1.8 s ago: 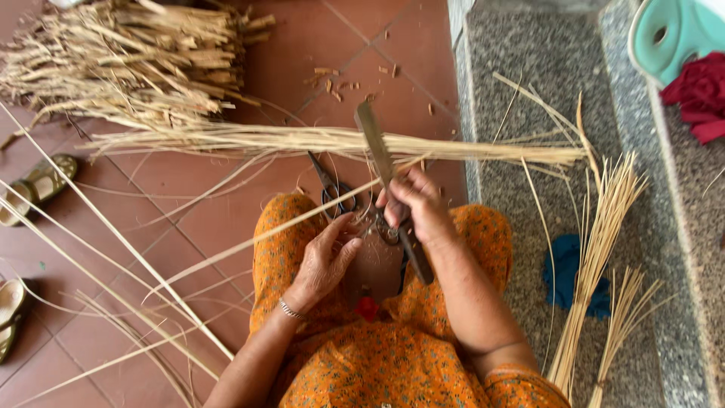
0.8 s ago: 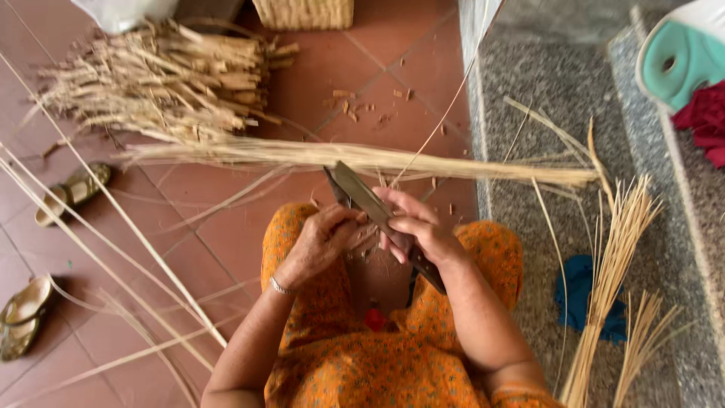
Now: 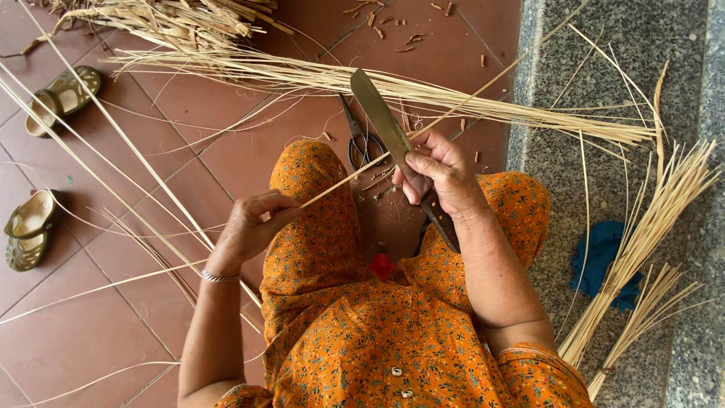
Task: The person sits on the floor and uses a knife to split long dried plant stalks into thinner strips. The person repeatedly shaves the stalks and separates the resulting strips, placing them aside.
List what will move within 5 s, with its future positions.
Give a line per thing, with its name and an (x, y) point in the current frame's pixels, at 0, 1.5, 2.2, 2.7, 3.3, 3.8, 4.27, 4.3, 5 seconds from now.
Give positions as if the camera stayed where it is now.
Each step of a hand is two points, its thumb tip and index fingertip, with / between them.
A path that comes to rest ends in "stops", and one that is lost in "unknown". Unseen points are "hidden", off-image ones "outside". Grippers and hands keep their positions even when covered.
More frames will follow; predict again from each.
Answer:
large knife with dark wooden handle: (406, 161) (436, 145) (406, 158) (417, 150) (471, 128) (509, 135) (535, 141) (534, 141) (536, 150)
long thin pale plant strip: (374, 163) (346, 168) (348, 157) (346, 163) (309, 167) hidden hidden hidden hidden
left hand: (298, 214)/(298, 208) (243, 213)/(241, 205) (337, 170)/(335, 167) (329, 176)/(329, 171) (296, 181)/(298, 175) (103, 151)/(101, 159) unknown
right hand: (411, 156)/(403, 145) (439, 139)/(436, 134) (407, 154)/(397, 130) (421, 144)/(433, 97) (478, 121)/(479, 88) (524, 105)/(511, 96) (544, 111)/(534, 113) (543, 111)/(534, 115) (542, 121)/(533, 117)

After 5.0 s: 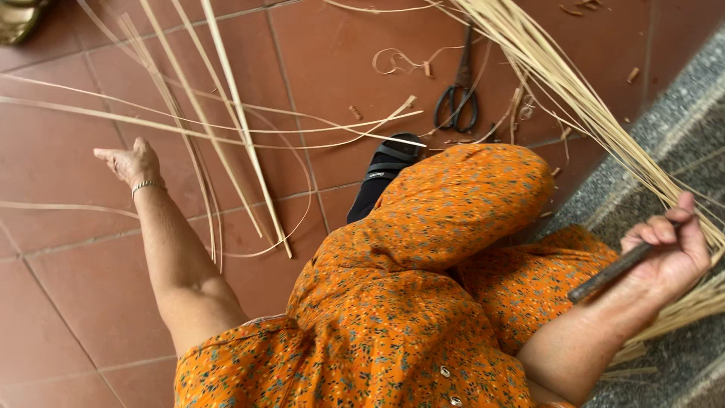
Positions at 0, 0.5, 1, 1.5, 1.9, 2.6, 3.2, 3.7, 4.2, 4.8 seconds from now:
large knife with dark wooden handle: (663, 236) (660, 255) (701, 269) (696, 254) (617, 224) (605, 199) (674, 215) (615, 192) (665, 222) (717, 252)
long thin pale plant strip: hidden hidden hidden outside (596, 154) (556, 184) (552, 176) (552, 175) (563, 175) (442, 103)
left hand: (134, 136)/(131, 132) (454, 72)/(458, 66) (525, 45)/(527, 49) (632, 40)/(617, 51) (572, 157)/(577, 157) (514, 183)/(514, 182) (402, 151)/(409, 151) (500, 189)/(514, 160) (457, 149)/(464, 149) (418, 105)/(421, 105)
right hand: (693, 213)/(688, 204) (700, 236)/(707, 216) outside (712, 259)/outside (632, 232)/(639, 181) (614, 205)/(617, 183) (683, 217)/(694, 206) (622, 193)/(630, 179) (675, 224)/(684, 215) outside

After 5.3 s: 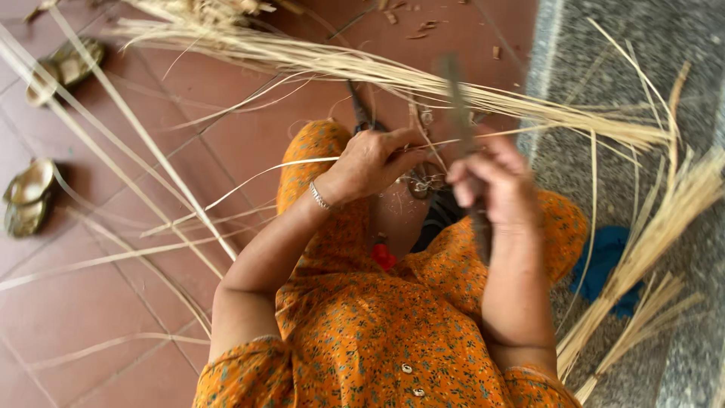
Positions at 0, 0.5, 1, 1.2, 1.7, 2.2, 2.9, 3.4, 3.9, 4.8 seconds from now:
large knife with dark wooden handle: (469, 153) (607, 158) (428, 167) (510, 132) (400, 183) (478, 137) (496, 131) (477, 135) (399, 192) (438, 163)
long thin pale plant strip: (413, 147) (320, 161) (391, 161) (401, 158) (414, 151) (413, 153) (426, 148) (432, 148) (427, 147) (400, 173)
left hand: (414, 157)/(416, 146) (282, 177)/(288, 174) (367, 176)/(376, 170) (323, 193)/(333, 193) (372, 186)/(378, 177) (331, 205)/(344, 189) (353, 181)/(345, 187) (352, 186)/(359, 173) (380, 182)/(381, 176) (318, 224)/(317, 219)
right hand: (479, 158)/(474, 129) (625, 142)/(617, 115) (436, 166)/(424, 139) (509, 132)/(509, 102) (407, 179)/(394, 161) (484, 137)/(482, 117) (504, 133)/(498, 117) (482, 137)/(481, 120) (402, 187)/(389, 170) (449, 160)/(445, 148)

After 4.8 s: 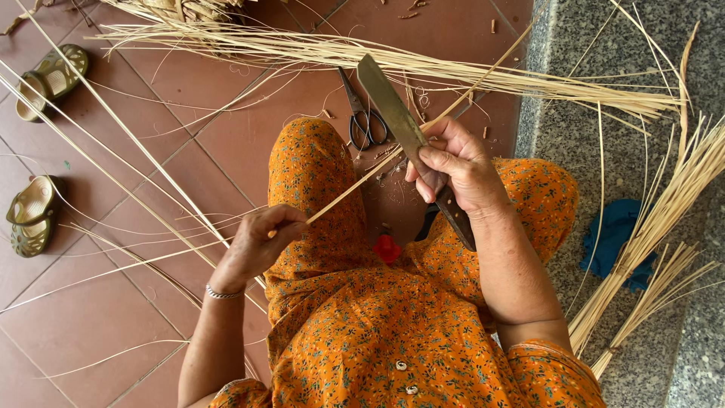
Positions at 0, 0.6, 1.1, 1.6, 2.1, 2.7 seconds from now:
large knife with dark wooden handle: (417, 152) (383, 165) (412, 148) (450, 117) (362, 193) (393, 156)
long thin pale plant strip: (379, 167) (359, 163) (360, 169) (365, 154) (340, 193) (344, 193)
left hand: (303, 227)/(302, 222) (344, 182)/(337, 160) (313, 200)/(311, 198) (313, 192)/(311, 186) (333, 198)/(340, 202) (306, 234)/(310, 234)
right hand: (428, 148)/(422, 136) (386, 159)/(385, 147) (422, 143)/(419, 131) (445, 116)/(444, 101) (363, 186)/(353, 180) (395, 155)/(390, 143)

